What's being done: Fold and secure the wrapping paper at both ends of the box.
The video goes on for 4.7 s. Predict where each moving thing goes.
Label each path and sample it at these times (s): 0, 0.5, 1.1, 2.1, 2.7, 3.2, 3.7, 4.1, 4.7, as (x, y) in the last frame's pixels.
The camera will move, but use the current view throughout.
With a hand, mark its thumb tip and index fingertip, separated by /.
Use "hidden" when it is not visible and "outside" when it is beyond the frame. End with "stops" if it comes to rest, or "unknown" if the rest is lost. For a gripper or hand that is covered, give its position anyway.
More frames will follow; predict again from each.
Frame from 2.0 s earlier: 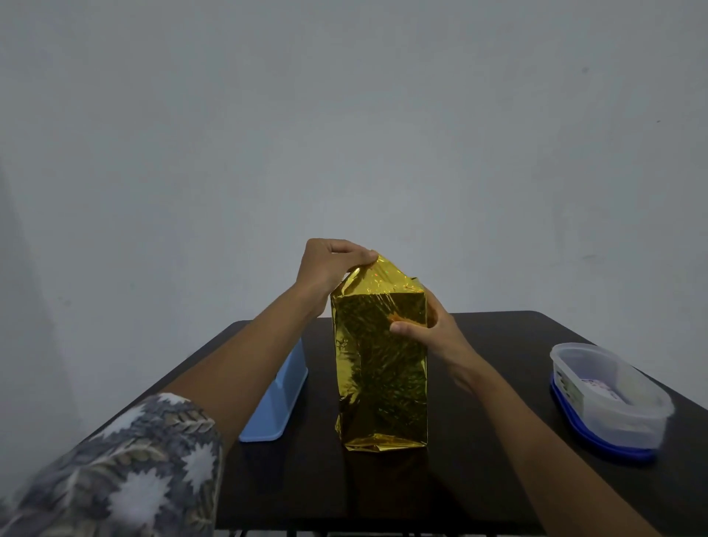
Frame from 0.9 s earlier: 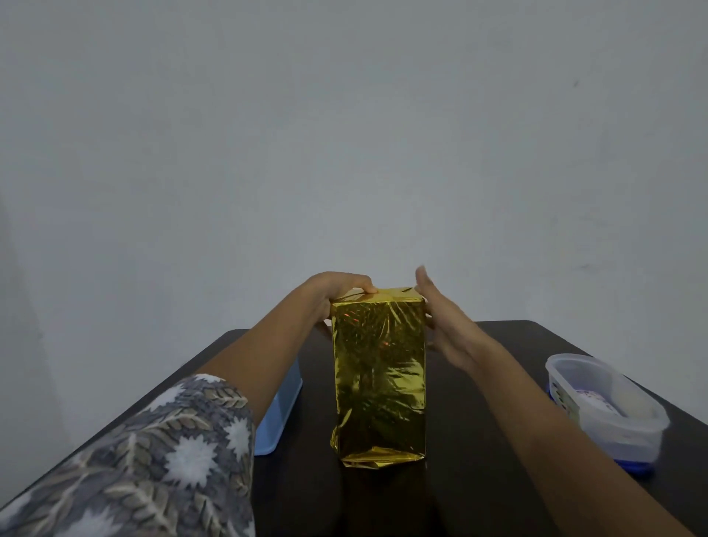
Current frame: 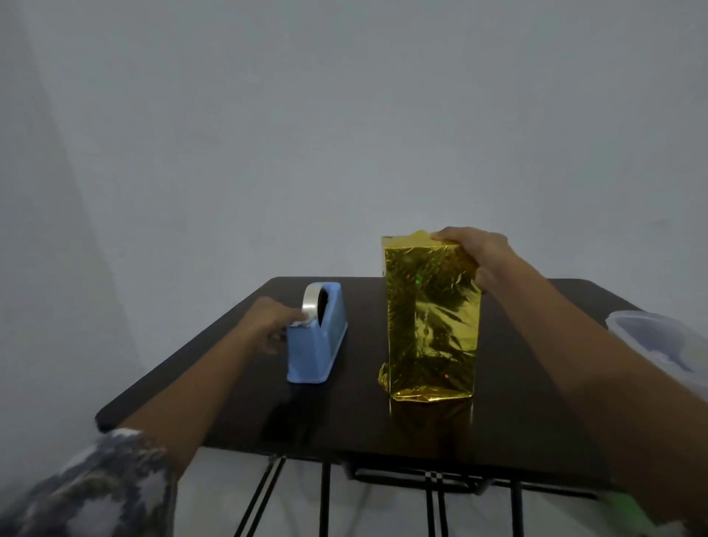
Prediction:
box wrapped in gold foil paper: (430, 318) (431, 316) (429, 314) (429, 312) (428, 312) (430, 313) (432, 318) (420, 329) (420, 331)
piece of clear tape: hidden hidden hidden hidden hidden (330, 330) (330, 339) (396, 194) (412, 235)
left hand: (309, 317)/(294, 326) (327, 314)/(322, 317) (335, 307)/(324, 313) (340, 326)/(326, 333) (334, 334)/(331, 341) (337, 330)/(331, 350) (339, 349)/(334, 356) (396, 204)/(393, 208) (417, 230)/(398, 233)
right hand: (425, 236)/(441, 240) (428, 231)/(447, 235) (425, 231)/(446, 235) (427, 230)/(446, 234) (427, 228)/(450, 234) (430, 229)/(452, 234) (428, 232)/(439, 239) (426, 238)/(422, 245) (424, 238)/(420, 242)

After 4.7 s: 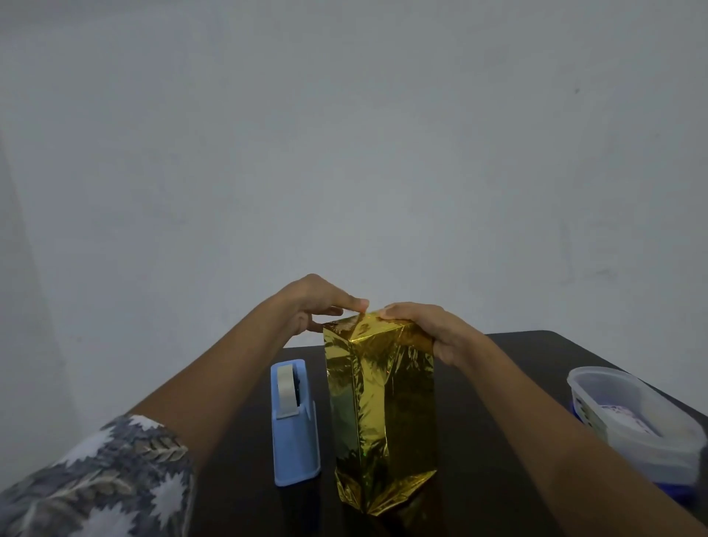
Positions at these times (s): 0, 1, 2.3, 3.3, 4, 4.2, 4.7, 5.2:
box wrapped in gold foil paper: (382, 412) (381, 410) (386, 404) (436, 372) (427, 366) (427, 367) (429, 367) (424, 363)
left hand: (370, 308)/(355, 309) (366, 312)/(350, 308) (372, 311)/(352, 280) (416, 325)/(370, 283) (447, 274)/(446, 262) (432, 331)/(429, 314) (485, 268)/(456, 260) (436, 214)/(425, 214)
right hand: (378, 314)/(376, 317) (373, 313)/(374, 317) (404, 273)/(395, 309) (435, 366)/(463, 329) (431, 379)/(457, 332) (430, 378)/(456, 330) (428, 382)/(454, 333) (427, 383)/(454, 332)

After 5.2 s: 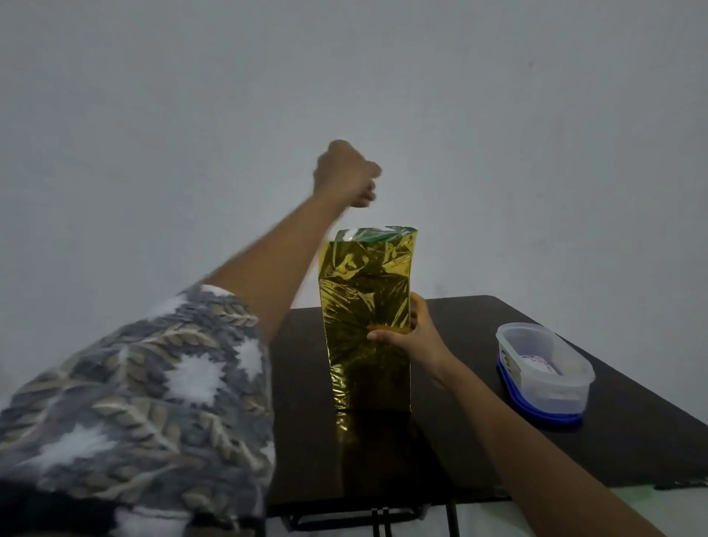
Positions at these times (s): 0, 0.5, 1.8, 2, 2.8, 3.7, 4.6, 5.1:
box wrapped in gold foil paper: (368, 319) (368, 320) (365, 327) (366, 325) (366, 324) (362, 326) (361, 326) (363, 332)
left hand: (383, 173)/(372, 172) (361, 195)/(341, 207) (358, 339)/(343, 296) (357, 337)/(344, 293) (356, 334)/(341, 292) (355, 336)/(340, 294) (273, 200)/(291, 209) (384, 254)/(372, 254)
right hand: (369, 337)/(398, 291) (369, 333)/(400, 290) (387, 248)/(375, 231) (387, 210)/(379, 220) (396, 159)/(395, 157) (377, 263)/(362, 255) (368, 273)/(371, 221) (370, 280)/(381, 217)

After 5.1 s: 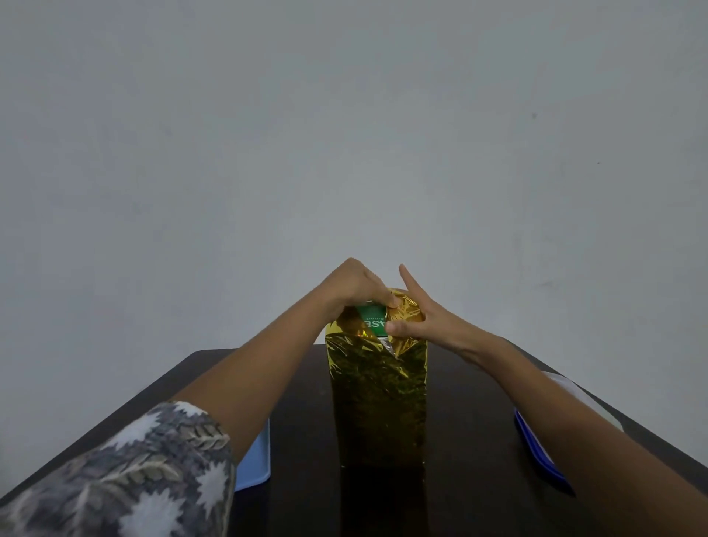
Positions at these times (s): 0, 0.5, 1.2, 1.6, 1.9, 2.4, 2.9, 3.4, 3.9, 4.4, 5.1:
left hand: (400, 299)/(386, 297) (406, 298)/(386, 293) (386, 274)/(357, 263) (388, 312)/(347, 289) (389, 311)/(350, 288) (389, 308)/(352, 288) (389, 316)/(355, 299) (386, 317)/(353, 292) (387, 312)/(353, 288) (386, 343)/(368, 300) (396, 341)/(373, 298)
right hand: (391, 331)/(397, 261) (397, 330)/(401, 259) (393, 332)/(399, 261) (391, 295)/(402, 259) (399, 323)/(388, 308) (382, 334)/(376, 303) (383, 322)/(373, 297) (390, 329)/(381, 300) (379, 333)/(376, 298) (384, 323)/(380, 298) (392, 325)/(386, 290)

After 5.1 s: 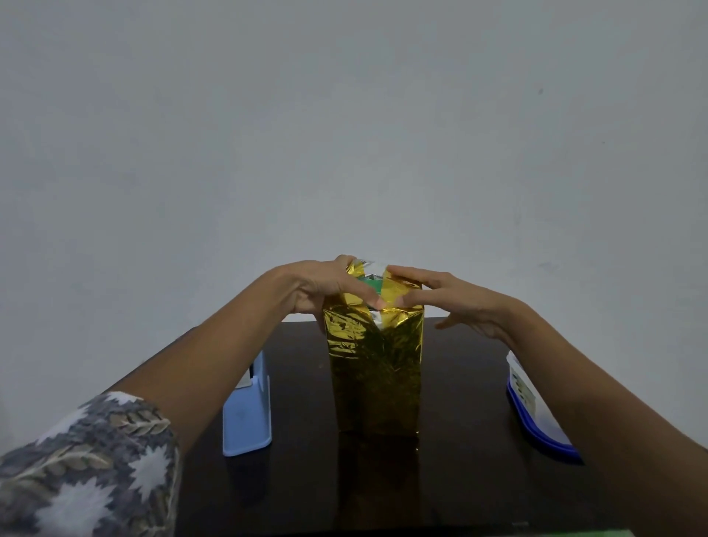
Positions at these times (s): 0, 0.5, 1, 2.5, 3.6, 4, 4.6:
left hand: (396, 312)/(373, 272) (396, 314)/(380, 317) (371, 255)/(356, 243) (380, 302)/(339, 266) (248, 385)/(234, 383) (252, 377)/(237, 378) (241, 355)/(235, 360)
right hand: (392, 298)/(386, 264) (391, 299)/(387, 261) (389, 296)/(385, 259) (378, 306)/(376, 274) stops

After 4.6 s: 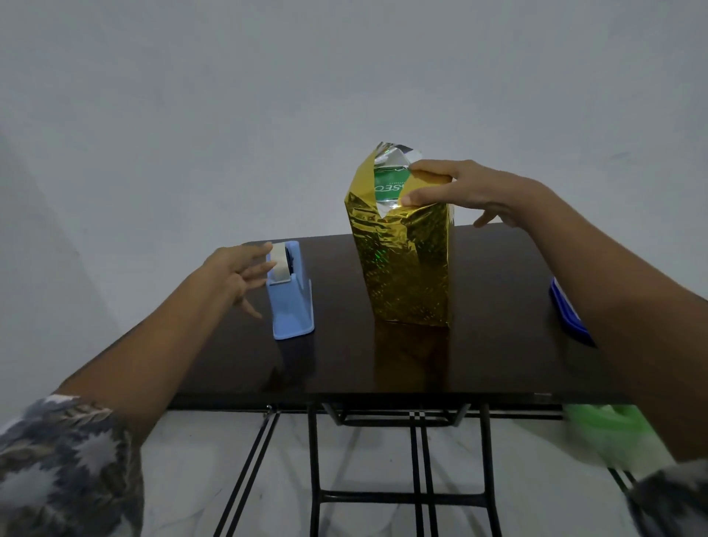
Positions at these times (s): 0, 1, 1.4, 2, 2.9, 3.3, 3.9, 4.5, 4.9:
piece of clear tape: hidden hidden hidden hidden hidden hidden (281, 270) (281, 290) (327, 141)
left hand: (279, 254)/(274, 260) (284, 253)/(271, 259) (282, 261)/(261, 268) (282, 272)/(259, 283) (283, 271)/(283, 282) (286, 273)/(291, 280) (283, 264)/(287, 282) (287, 292)/(284, 304) (345, 151)/(342, 149)

